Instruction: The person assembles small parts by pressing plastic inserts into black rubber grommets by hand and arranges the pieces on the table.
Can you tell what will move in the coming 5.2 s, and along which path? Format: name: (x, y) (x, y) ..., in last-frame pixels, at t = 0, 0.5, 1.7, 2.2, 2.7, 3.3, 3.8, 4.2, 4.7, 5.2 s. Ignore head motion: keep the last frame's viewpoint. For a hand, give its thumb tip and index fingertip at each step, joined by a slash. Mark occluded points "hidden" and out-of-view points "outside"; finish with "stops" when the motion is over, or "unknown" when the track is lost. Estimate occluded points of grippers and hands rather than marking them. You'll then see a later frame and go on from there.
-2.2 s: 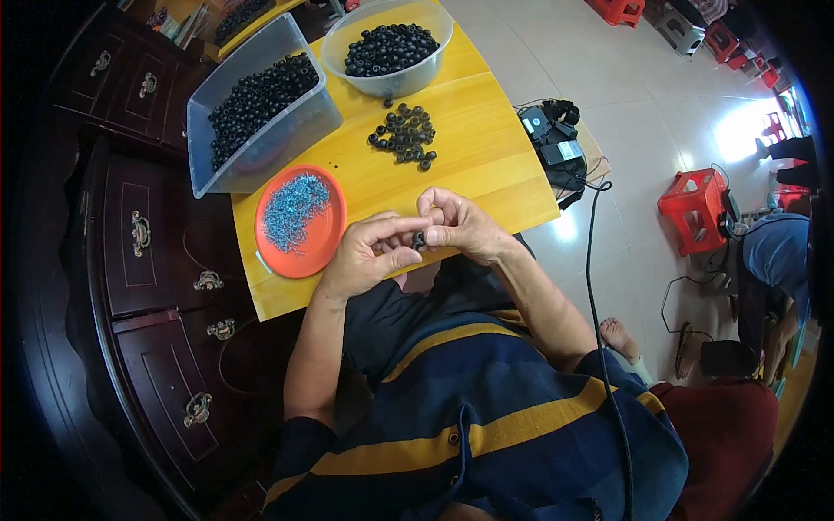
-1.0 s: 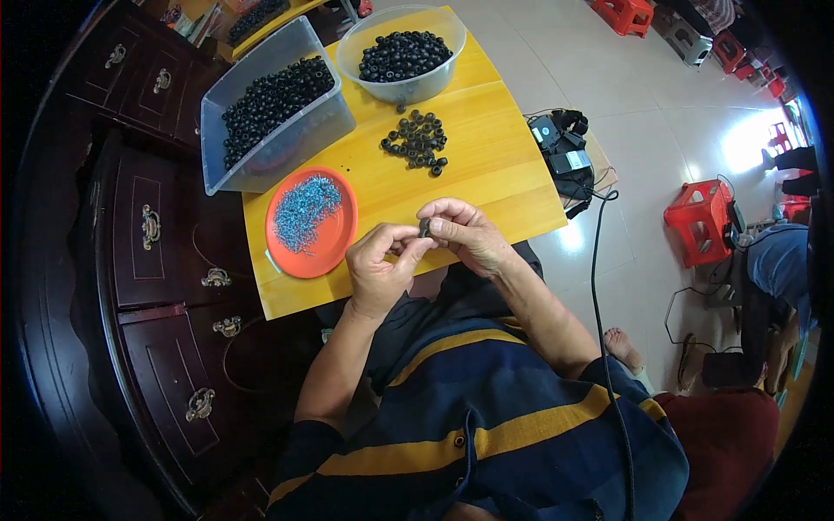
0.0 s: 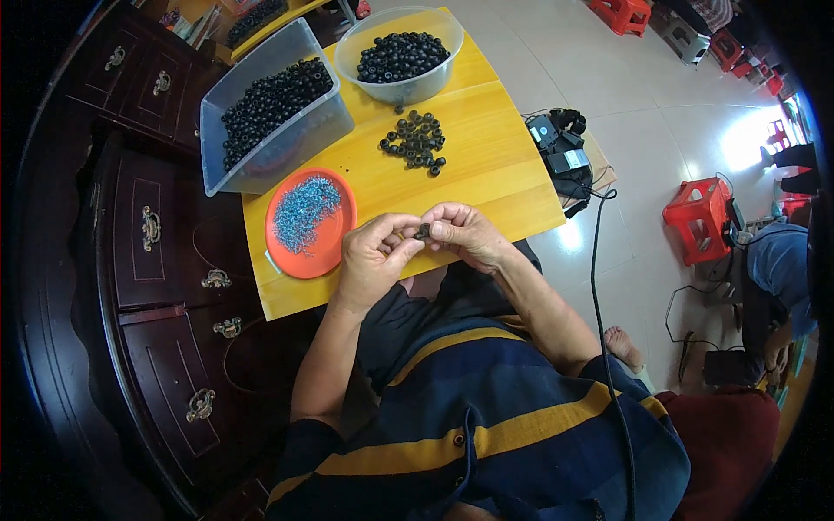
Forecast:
black rubber grommet: (422, 232) (427, 255) (426, 251) (430, 250) (425, 247) hidden hidden hidden hidden hidden
left hand: (417, 245)/(418, 225) (425, 269)/(434, 244) (435, 261)/(437, 241) (430, 257)/(436, 240) (424, 258)/(431, 237) (405, 262)/(404, 266) (334, 235)/(331, 224) (336, 230)/(334, 219) (337, 231)/(335, 225) (335, 232)/(330, 229)
right hand: (433, 223)/(424, 223) (436, 255)/(422, 253) (437, 253)/(424, 253) (442, 251)/(429, 248) (434, 249)/(426, 249) (420, 76)/(422, 57) (452, 166)/(449, 157) (451, 169)/(445, 160) (440, 178)/(429, 170) (436, 181)/(435, 168)

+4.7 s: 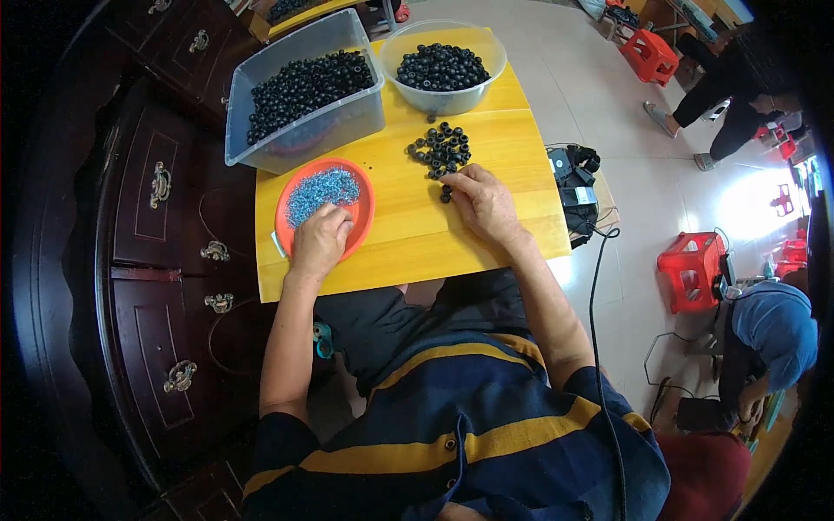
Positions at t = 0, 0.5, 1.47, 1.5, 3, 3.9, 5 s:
black rubber grommet: (447, 189) (452, 188) (447, 211) (446, 211) (470, 213) (459, 214) (453, 221)
small black plastic insert: hidden hidden hidden hidden (422, 174) (443, 212) (450, 222)
left hand: (347, 225)/(347, 219) (345, 226)/(341, 222) (430, 217)/(432, 199) (432, 217)/(434, 197) (426, 182)/(423, 166) (440, 218)/(444, 204) (444, 228)/(444, 220)
right hand: (459, 191)/(450, 181) (454, 193)/(456, 181) (450, 218)/(449, 202) (450, 218)/(449, 203) (479, 216)/(470, 207) (469, 215)/(461, 207) (458, 221)/(453, 211)

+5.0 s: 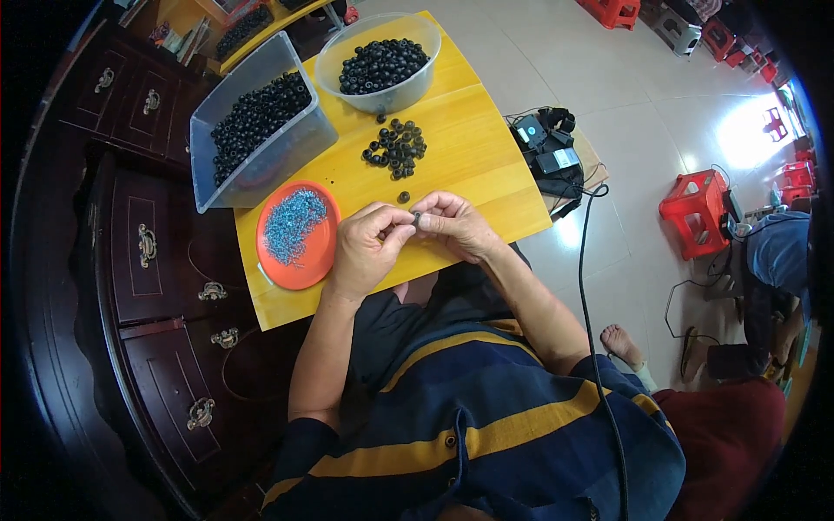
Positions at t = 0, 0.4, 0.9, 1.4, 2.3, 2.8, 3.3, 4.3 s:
left hand: (410, 229)/(408, 221) (416, 238)/(415, 214) (428, 242)/(427, 219) stops

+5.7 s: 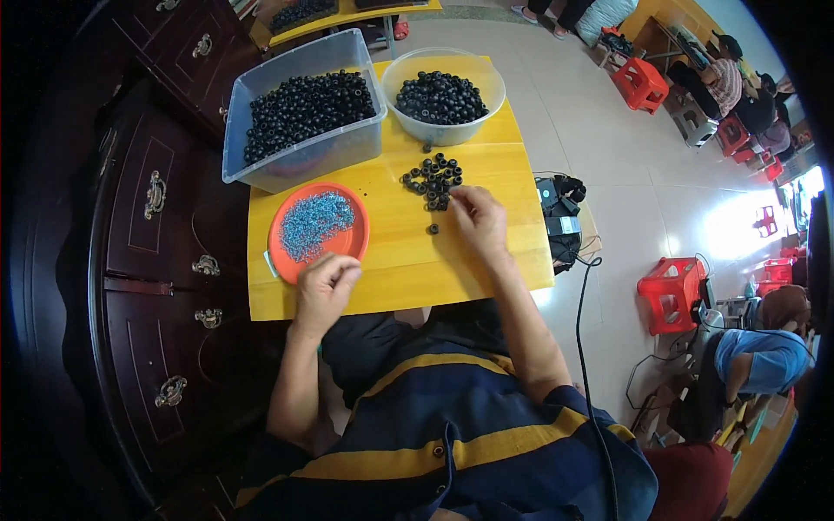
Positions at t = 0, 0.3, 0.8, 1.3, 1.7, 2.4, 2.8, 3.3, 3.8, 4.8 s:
small blue metal pin: hidden hidden hidden hidden hidden hidden hidden hidden (345, 235) (372, 254)
left hand: (360, 273)/(357, 271) (338, 254)/(333, 244) (335, 250)/(334, 235) (350, 239)/(351, 224) (351, 232)/(351, 219) (348, 237)/(349, 226) (348, 237)/(348, 233) (347, 236)/(344, 232) (341, 244)/(341, 238) (368, 259)/(368, 237)
right hand: (455, 198)/(456, 187) (440, 209)/(443, 197) (440, 208)/(445, 199) (439, 208)/(442, 200) (440, 209)/(443, 201) (440, 212)/(444, 204) (440, 209)/(443, 202) (446, 208)/(446, 200) (453, 204)/(456, 195) (382, 248)/(375, 254)

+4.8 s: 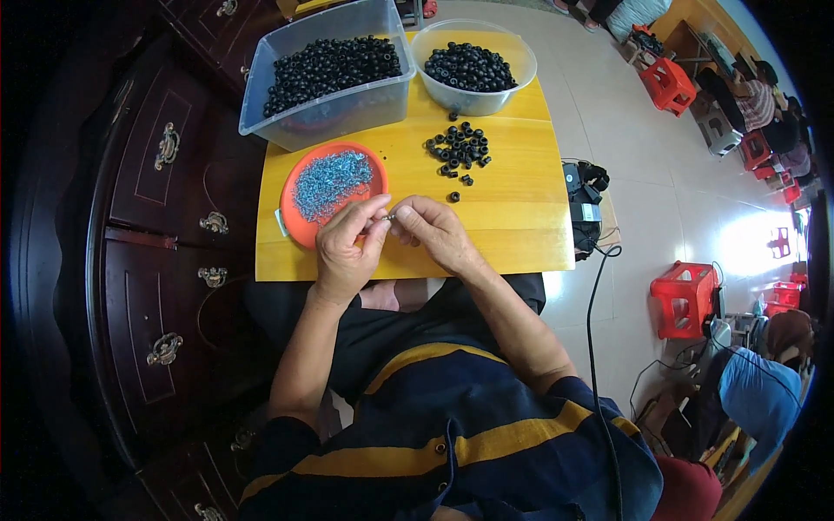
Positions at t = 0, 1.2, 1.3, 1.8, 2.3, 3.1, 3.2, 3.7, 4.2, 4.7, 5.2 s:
black rubber grommet: (453, 197) (453, 197) (453, 197) (454, 196) (443, 216) (440, 222) (440, 222) (435, 219) (431, 224) (461, 209) (491, 194)
small blue metal pin: (388, 216) hidden hidden hidden (412, 243) (429, 222) (429, 221) (428, 218) (428, 220) hidden hidden
left hand: (384, 221)/(387, 196) (340, 246)/(332, 224) (341, 250)/(333, 228) (392, 263)/(387, 240) (403, 247)/(399, 230) (422, 226)/(423, 205) (423, 226)/(424, 204) (421, 222)/(423, 199) (422, 224)/(427, 199) (453, 225)/(465, 196) (460, 191)/(471, 173)
right hand: (400, 211)/(392, 218) (371, 198)/(369, 192) (387, 196)/(384, 189) (456, 204)/(461, 192) (440, 225)/(444, 210) (439, 232)/(437, 216) (438, 233)/(436, 217) (436, 228)/(430, 215) (435, 228)/(432, 214) (461, 210)/(459, 200) (496, 197)/(493, 190)

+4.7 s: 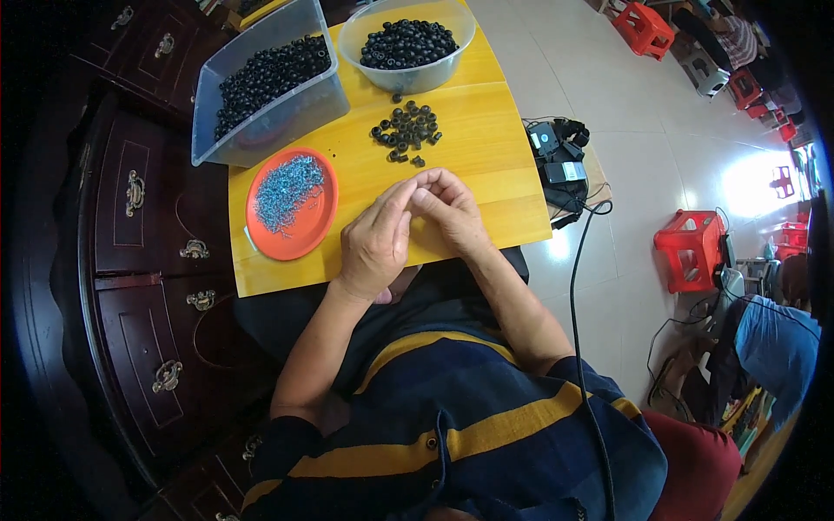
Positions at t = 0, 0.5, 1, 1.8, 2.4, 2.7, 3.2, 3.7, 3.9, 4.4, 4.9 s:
black rubber grommet: (417, 193) (446, 172) (437, 173) (396, 205) (393, 210) (394, 223) (391, 239) (388, 241) (390, 237) (397, 195) hidden
small black plastic insert: (418, 162) (423, 164) (396, 185) (382, 209) (388, 212) hidden hidden hidden hidden hidden hidden
left hand: (406, 212)/(410, 180) (418, 173)/(426, 153) (397, 189)/(397, 182) (380, 217)/(376, 210) (385, 221)/(381, 213) (391, 237)/(387, 220) (396, 258)/(399, 229) (396, 254)/(396, 232) (394, 252)/(393, 229) (378, 243)/(373, 235) (377, 241)/(376, 236)
right hand: (416, 194)/(414, 183) (452, 174)/(448, 166) (444, 176)/(439, 166) (406, 201)/(398, 197) (402, 209)/(396, 203) (402, 221)/(395, 213) (397, 233)/(398, 221) (395, 235)/(397, 224) (396, 231)/(396, 219) (397, 184)/(398, 183) (433, 86)/(439, 67)

